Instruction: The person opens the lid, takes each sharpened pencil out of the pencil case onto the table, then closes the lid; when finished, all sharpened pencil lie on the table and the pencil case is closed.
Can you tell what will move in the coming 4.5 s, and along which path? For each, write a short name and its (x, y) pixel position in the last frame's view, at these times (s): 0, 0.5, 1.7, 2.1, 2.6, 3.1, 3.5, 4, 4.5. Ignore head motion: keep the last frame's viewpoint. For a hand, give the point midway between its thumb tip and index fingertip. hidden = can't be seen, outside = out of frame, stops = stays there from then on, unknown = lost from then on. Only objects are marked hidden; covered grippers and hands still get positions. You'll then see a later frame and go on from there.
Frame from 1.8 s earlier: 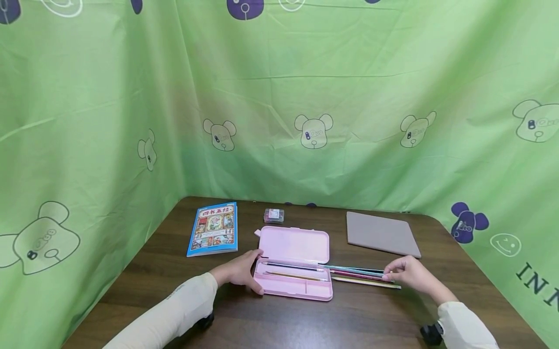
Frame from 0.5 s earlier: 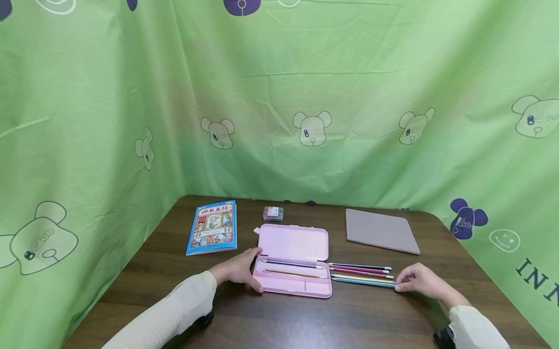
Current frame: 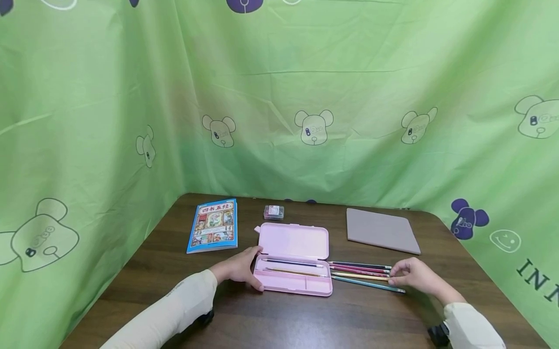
pale yellow pencil: (293, 271) (293, 271) (293, 271) (293, 270) (298, 267) (317, 263) (333, 267) (361, 269) (365, 284)
right hand: (395, 284) (363, 274) (327, 280) (326, 277) (326, 270) (347, 267) (366, 273) (396, 278) (403, 294)

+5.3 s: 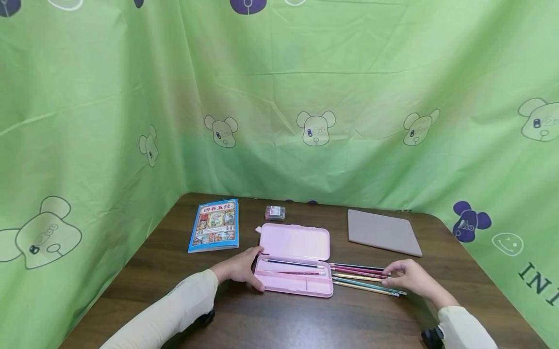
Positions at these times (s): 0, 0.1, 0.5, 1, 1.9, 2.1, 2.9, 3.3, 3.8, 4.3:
dark blue pencil: (294, 264) (294, 264) (294, 264) (294, 264) (295, 268) (296, 270) (319, 266) (343, 268) (359, 272) (366, 286)
right hand: (388, 283) (384, 281) (363, 275) (338, 273) (325, 278) (326, 278) (352, 270) (376, 275) (393, 282) (405, 296)

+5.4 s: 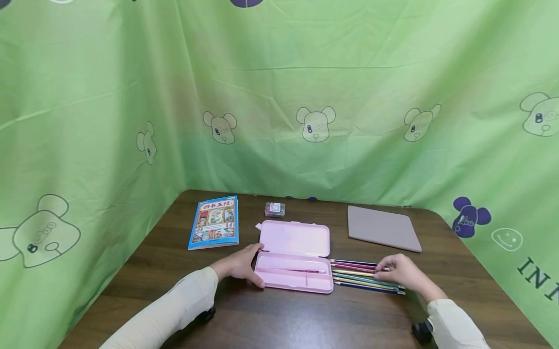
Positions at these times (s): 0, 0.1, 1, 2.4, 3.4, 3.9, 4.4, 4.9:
pink pencil: (297, 270) (297, 270) (297, 270) (314, 259) (359, 270) (369, 283) (368, 288) (364, 288)
right hand: (381, 278) (376, 276) (335, 269) (347, 265) (393, 283) (412, 298) (410, 300) (403, 289)

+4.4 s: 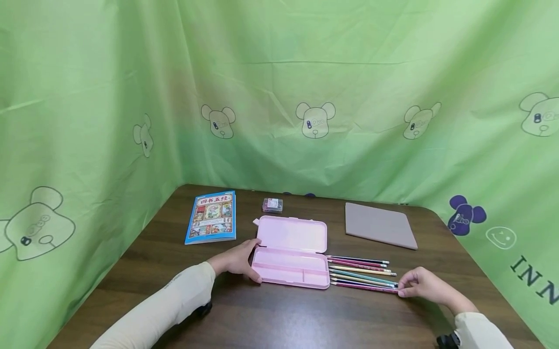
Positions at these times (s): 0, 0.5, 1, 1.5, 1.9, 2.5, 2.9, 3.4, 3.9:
pink pencil case: (291, 253) (291, 253) (291, 253) (291, 253) (291, 253) (292, 259) (291, 266) stops
right hand: (405, 297) (399, 286) (374, 271) (349, 256) (334, 242) (336, 250) (325, 267) (311, 272) (309, 273)

